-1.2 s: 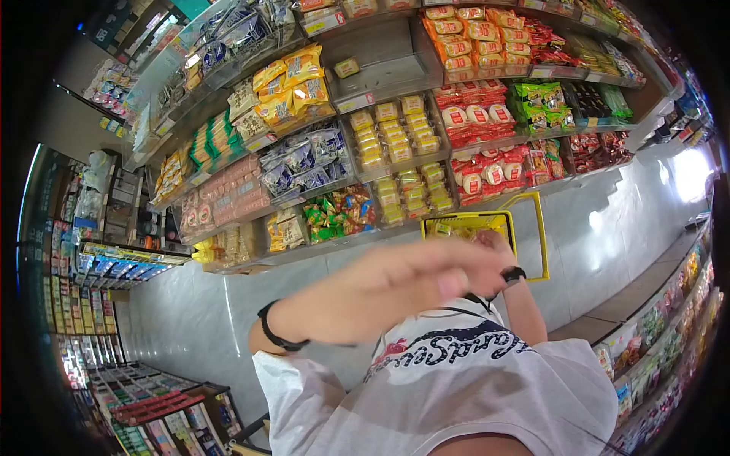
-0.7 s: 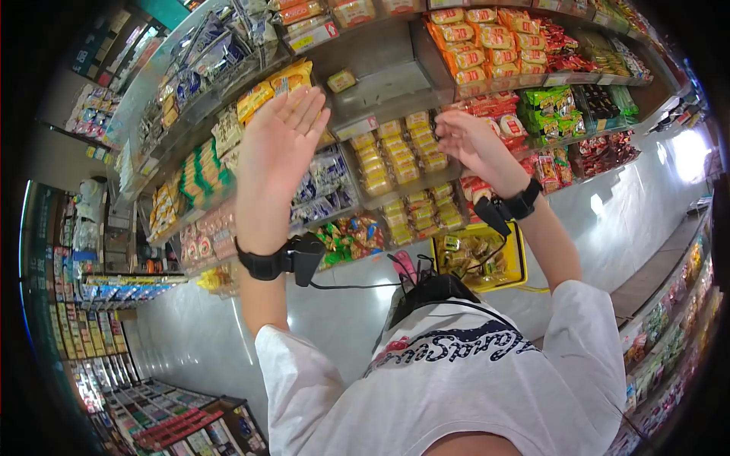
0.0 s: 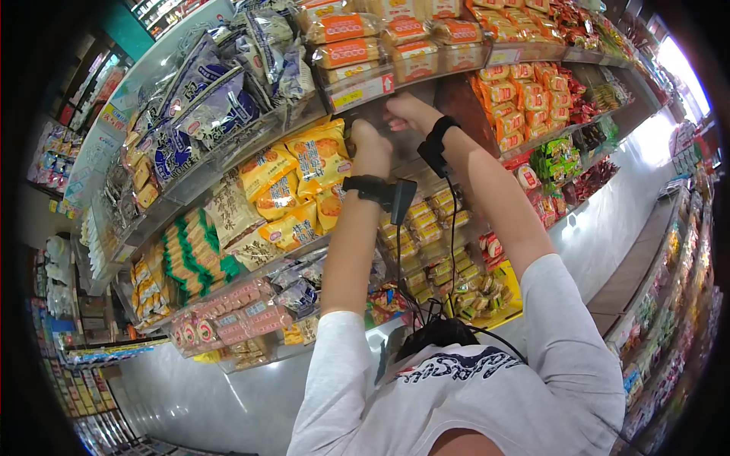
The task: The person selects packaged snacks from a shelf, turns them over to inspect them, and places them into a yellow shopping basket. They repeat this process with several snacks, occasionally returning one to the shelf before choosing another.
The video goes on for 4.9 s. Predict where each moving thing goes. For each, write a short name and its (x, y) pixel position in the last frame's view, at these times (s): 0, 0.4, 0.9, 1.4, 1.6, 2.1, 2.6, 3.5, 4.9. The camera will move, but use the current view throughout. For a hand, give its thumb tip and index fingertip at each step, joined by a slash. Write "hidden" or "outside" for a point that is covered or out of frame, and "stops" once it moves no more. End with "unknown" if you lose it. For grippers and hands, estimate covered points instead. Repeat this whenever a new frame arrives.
small yellow-green wrapped cake: hidden hidden hidden hidden (407, 146) (513, 286) (539, 337) (474, 414) (465, 420)
left hand: (360, 117)/(367, 108) (354, 120)/(361, 112) (351, 121)/(359, 113) (371, 117)/(380, 117) (392, 124)/(400, 126) (517, 303)/(514, 287) (552, 360)/(548, 344) outside/(476, 435) outside/(461, 447)
right hand: (386, 106)/(383, 110) (372, 122)/(377, 117) (371, 125)/(374, 119) (394, 128)/(392, 127) (428, 140)/(424, 138) (549, 286)/(546, 282) (573, 331)/(571, 327) (509, 419)/(506, 416) (500, 426)/(495, 423)

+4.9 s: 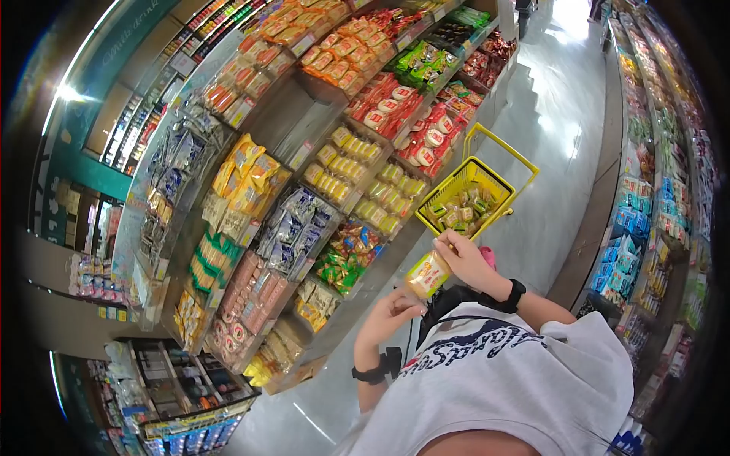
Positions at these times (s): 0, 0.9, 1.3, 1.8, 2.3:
small yellow-green wrapped cake: (428, 275) (530, 118) (515, 126) (522, 147) (547, 163)
left hand: (421, 310)/(419, 292) (461, 199)/(456, 192) (430, 238)/(427, 237) (440, 217)/(435, 219) (446, 186)/(443, 184)
right hand: (438, 244)/(437, 247) (542, 112)/(543, 118) (525, 123)/(522, 126) (530, 145)/(528, 150) (555, 161)/(552, 167)

